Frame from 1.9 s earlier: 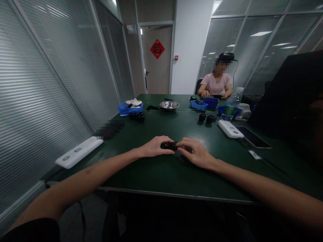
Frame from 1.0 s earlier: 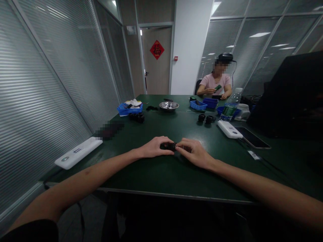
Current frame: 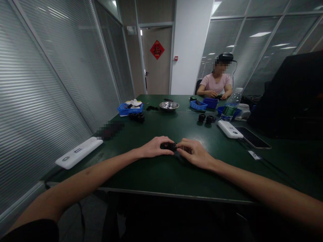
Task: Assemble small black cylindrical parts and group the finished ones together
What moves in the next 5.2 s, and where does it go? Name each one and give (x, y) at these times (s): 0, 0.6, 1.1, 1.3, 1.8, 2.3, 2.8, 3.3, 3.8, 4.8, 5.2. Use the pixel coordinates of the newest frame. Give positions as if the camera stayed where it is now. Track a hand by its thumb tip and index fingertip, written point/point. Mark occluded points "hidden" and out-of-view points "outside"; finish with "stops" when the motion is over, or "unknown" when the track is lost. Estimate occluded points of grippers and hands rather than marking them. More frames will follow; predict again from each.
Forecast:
right hand: (178, 150)/(176, 151) (178, 150)/(176, 151) (179, 150)/(176, 151) (178, 149)/(176, 152) (177, 149)/(176, 152) (177, 149)/(176, 144) (179, 150)/(175, 145) (179, 151)/(176, 145) (182, 142)/(186, 150) (179, 145)/(176, 143) (178, 150)/(175, 144)

